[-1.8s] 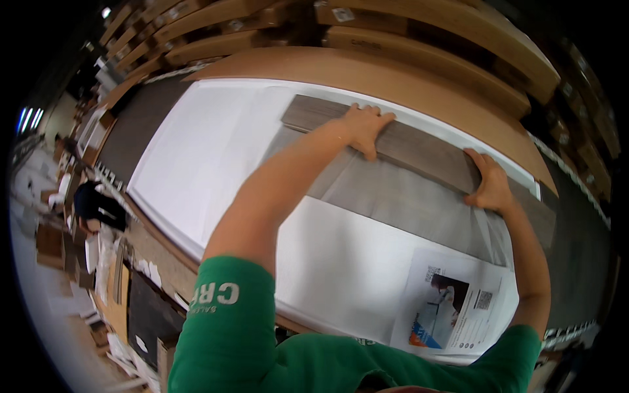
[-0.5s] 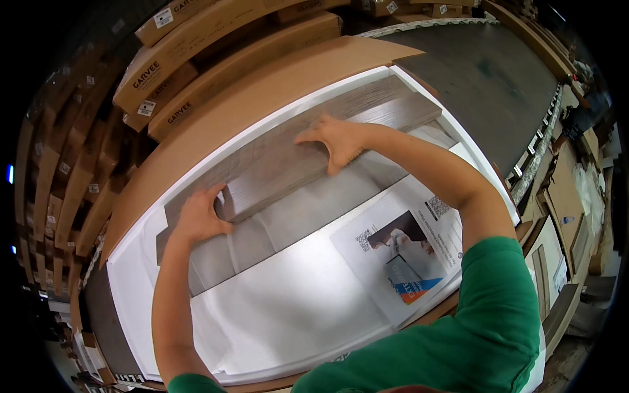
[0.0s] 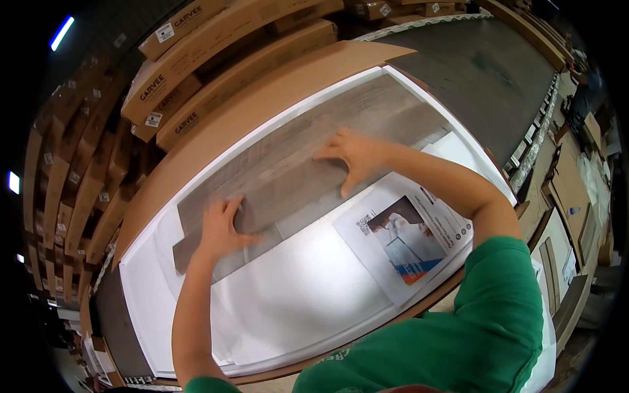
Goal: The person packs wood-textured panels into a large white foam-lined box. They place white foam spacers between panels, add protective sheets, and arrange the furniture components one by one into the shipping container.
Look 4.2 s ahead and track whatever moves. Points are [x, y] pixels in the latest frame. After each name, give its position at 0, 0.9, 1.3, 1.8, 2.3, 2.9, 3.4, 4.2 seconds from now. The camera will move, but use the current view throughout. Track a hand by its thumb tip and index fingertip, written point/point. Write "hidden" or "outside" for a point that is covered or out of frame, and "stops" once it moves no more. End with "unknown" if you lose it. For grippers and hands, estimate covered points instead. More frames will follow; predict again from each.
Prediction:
narrow wood-textured plank: [300, 192] [293, 197] [291, 199] [401, 122] stops
right hand: [346, 190]/[320, 158] [320, 111]/[319, 89] [316, 117]/[320, 95] [357, 168]/[346, 147] [480, 304]/[485, 295] [489, 320]/[488, 320] [524, 269]/[522, 269] [529, 152]/[525, 145]

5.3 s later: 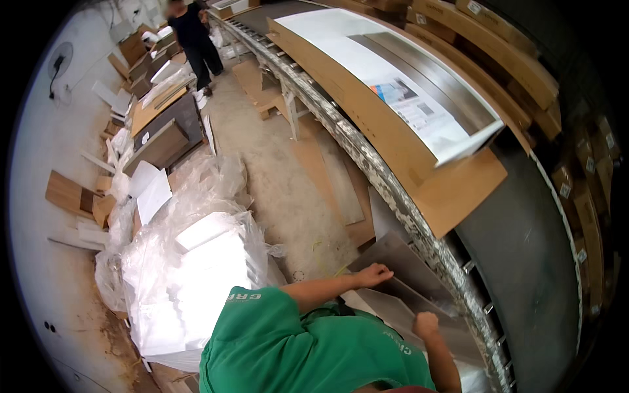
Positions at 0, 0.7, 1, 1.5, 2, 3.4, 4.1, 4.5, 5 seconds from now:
large wood-textured panel: [391, 314] [388, 294] [364, 284] [360, 222] [455, 176] [449, 95] hidden hidden hidden
left hand: [392, 275]/[386, 275] [380, 267]/[370, 271] [320, 255]/[321, 262] [319, 275]/[332, 289] [351, 177]/[361, 173] [440, 165]/[447, 157] [383, 372]/[391, 373] outside outside
right hand: [415, 323]/[418, 324] [395, 300]/[402, 293] [384, 297]/[390, 294] [383, 214]/[406, 224] [549, 294]/[548, 282] [473, 279]/[470, 278] [285, 388]/[282, 385] [272, 361]/[270, 356] outside

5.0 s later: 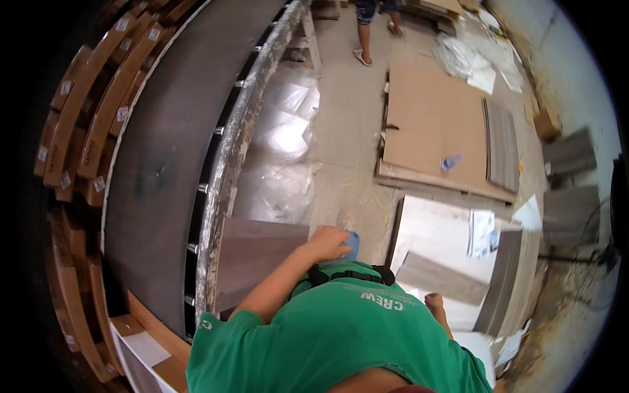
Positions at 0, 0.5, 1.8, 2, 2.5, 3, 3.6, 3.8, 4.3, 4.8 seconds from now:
long white foam sheet: hidden hidden hidden hidden hidden hidden [283, 98] [283, 98] [277, 95] [306, 71]
clear plastic bag of foam sheets: [285, 113] [285, 113] [285, 113] [285, 113] [295, 98] [295, 99] [313, 95] [314, 98] [316, 99] [277, 108]
left hand: [347, 251]/[345, 238] [264, 149]/[251, 141] [332, 113]/[334, 119] [342, 90]/[343, 94] [323, 106]/[322, 110] [303, 96]/[299, 99] [319, 87]/[318, 92] [330, 77]/[327, 78] [336, 80]/[332, 84] [310, 81]/[308, 88]
right hand: [424, 295]/[424, 297] [402, 149]/[402, 150] [296, 86]/[286, 88] [293, 89]/[278, 86] [276, 105]/[270, 109] [271, 101]/[268, 99] [302, 90]/[307, 87] [301, 91]/[301, 85] [297, 85]/[299, 83] [338, 61]/[343, 64]

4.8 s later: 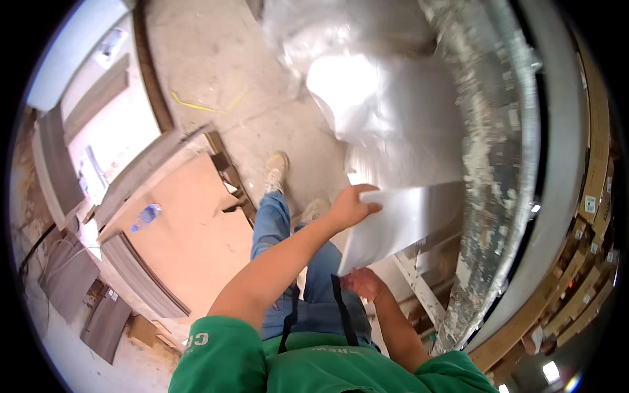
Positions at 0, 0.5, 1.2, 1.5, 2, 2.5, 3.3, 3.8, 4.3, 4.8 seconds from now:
long white foam sheet: [393, 221] [222, 185] [153, 134] [198, 118] [189, 123] [153, 106] hidden hidden hidden hidden
narrow white foam strip: hidden hidden hidden hidden hidden [299, 15] [173, 3] hidden hidden hidden
left hand: [378, 207]/[374, 193] [167, 273]/[164, 253] [141, 216]/[146, 220] [166, 219]/[170, 224] [157, 217]/[161, 225] [141, 214]/[145, 217] [28, 217]/[31, 220] unknown
right hand: [355, 269]/[346, 266] [287, 214]/[280, 210] [350, 2]/[352, 5] [347, 8]/[346, 8] [365, 20]/[367, 19] [312, 13]/[312, 14] outside unknown

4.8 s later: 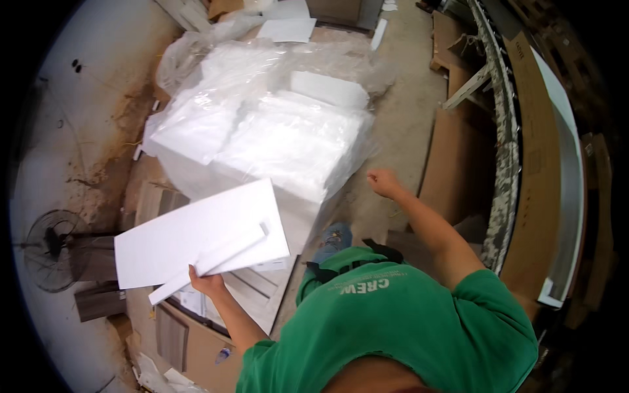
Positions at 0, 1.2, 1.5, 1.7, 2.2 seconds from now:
long white foam sheet: [201, 231] [304, 227] [304, 220] [285, 206] [267, 125]
narrow white foam strip: [208, 263] [341, 249] [335, 243] [318, 232] [296, 154]
wide white foam sheet: [329, 88] [329, 88] [328, 87] [329, 71] [354, 18]
left hand: [187, 262]/[191, 252] [330, 246]/[322, 250] [325, 240]/[317, 244] [306, 229]/[298, 230] [283, 146]/[270, 147]
right hand: [369, 179]/[369, 176] [353, 137]/[356, 140] [356, 145]/[357, 142] [355, 125]/[359, 120] [409, 37]/[407, 35]

